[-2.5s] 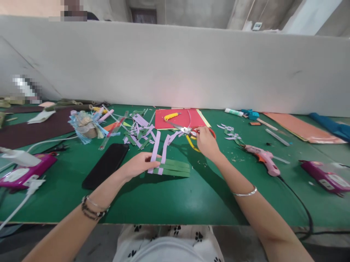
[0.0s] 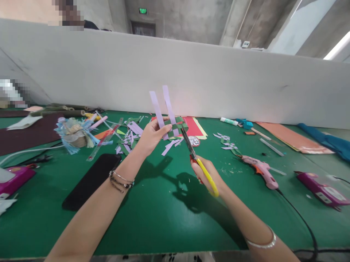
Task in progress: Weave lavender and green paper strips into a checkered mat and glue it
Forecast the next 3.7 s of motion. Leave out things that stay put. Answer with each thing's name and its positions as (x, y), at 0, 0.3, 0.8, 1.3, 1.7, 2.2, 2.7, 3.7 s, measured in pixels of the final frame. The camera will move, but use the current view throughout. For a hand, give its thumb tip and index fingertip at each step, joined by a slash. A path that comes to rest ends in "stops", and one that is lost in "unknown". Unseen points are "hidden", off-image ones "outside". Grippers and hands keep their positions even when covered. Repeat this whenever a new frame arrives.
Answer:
woven lavender and green paper strips: (168, 122) (169, 121) (168, 122) (171, 126) (169, 122) (163, 120) (162, 121) (165, 124)
scissors with red and yellow handles: (194, 157) (194, 156) (195, 156) (199, 154) (204, 153) (205, 148) (204, 145) (203, 150)
left hand: (172, 125)/(172, 120) (174, 125)/(173, 119) (176, 128)/(174, 120) (179, 130)/(176, 133) (176, 129)/(175, 129) (171, 125)/(169, 127) (170, 123)/(167, 127) (176, 125)/(174, 126)
right hand: (189, 164)/(196, 170) (189, 164)/(196, 170) (189, 163)/(198, 169) (194, 162)/(203, 167) (196, 160)/(210, 163) (201, 154)/(212, 161) (200, 151)/(215, 158) (196, 158)/(212, 164)

